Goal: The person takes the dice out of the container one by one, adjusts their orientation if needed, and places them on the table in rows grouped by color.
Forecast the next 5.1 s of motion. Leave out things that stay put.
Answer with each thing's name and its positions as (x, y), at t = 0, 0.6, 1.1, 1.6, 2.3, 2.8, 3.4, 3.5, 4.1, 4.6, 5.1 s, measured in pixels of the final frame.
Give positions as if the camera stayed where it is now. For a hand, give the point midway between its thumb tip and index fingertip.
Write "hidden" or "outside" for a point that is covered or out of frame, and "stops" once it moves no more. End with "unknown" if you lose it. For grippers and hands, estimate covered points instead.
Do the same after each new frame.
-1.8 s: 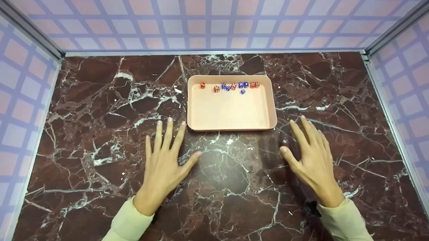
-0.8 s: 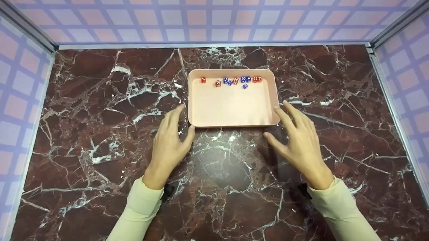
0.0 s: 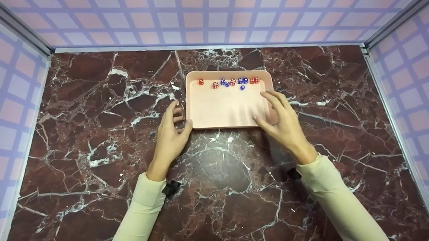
small blue die: (242, 88) (242, 88) (242, 88) (242, 88) (242, 88) (242, 89) (242, 93) (242, 94) (231, 113) (221, 125) (212, 135)
right hand: (255, 102) (250, 95) (245, 89) (242, 88) (242, 86) (241, 88) (241, 91) (241, 92) (229, 111) (220, 123) (211, 134)

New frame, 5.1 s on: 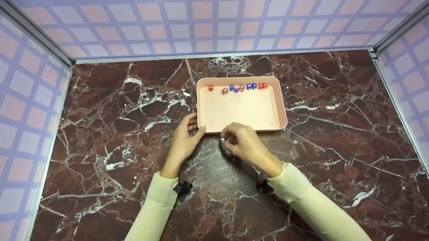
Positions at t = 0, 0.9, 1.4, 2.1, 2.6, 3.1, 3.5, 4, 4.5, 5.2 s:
small blue die: (223, 139) (210, 154) stops
right hand: (221, 138) (208, 152) (208, 153) (206, 154) (217, 145) (233, 121) (240, 109) (247, 97) (247, 92) (247, 88)

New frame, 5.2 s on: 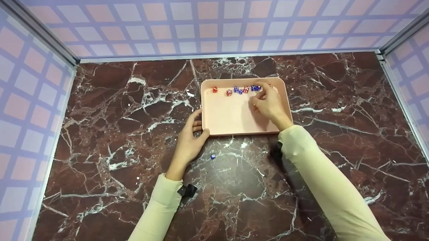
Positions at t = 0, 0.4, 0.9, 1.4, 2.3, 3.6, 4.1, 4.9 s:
blue die: (253, 88) (253, 88) (252, 92) (252, 98) (244, 122) (226, 155) stops
right hand: (251, 89) (253, 87) (252, 90) (252, 96) (242, 119) (224, 152) stops

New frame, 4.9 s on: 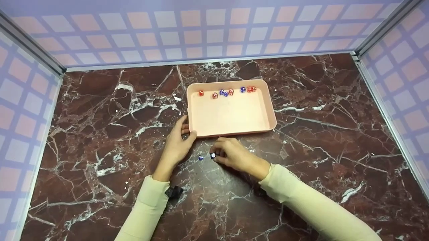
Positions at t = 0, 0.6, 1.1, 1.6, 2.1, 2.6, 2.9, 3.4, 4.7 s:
right hand: (210, 153) (211, 153) (211, 153) (212, 153) (216, 125) (224, 102) (225, 97) (237, 90) (239, 89)

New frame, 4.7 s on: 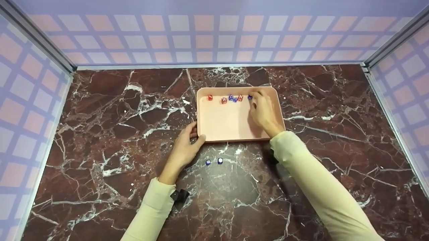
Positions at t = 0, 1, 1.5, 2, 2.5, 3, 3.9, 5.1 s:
blue die: (250, 98) (248, 114) (247, 119) (245, 121) (244, 125) (240, 130) (235, 143) (231, 161)
right hand: (249, 95) (247, 113) (245, 118) (244, 120) (243, 124) (238, 130) (232, 142) (228, 158)

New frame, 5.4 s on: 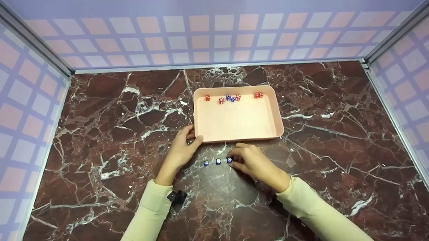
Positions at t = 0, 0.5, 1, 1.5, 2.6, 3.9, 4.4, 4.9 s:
small blue die: (233, 100) (233, 100) (233, 100) (233, 100) (233, 100) (236, 108) (239, 113) (243, 122)
right hand: (226, 158) (226, 158) (226, 158) (234, 137) (232, 100) (232, 107) (237, 112) (240, 121)

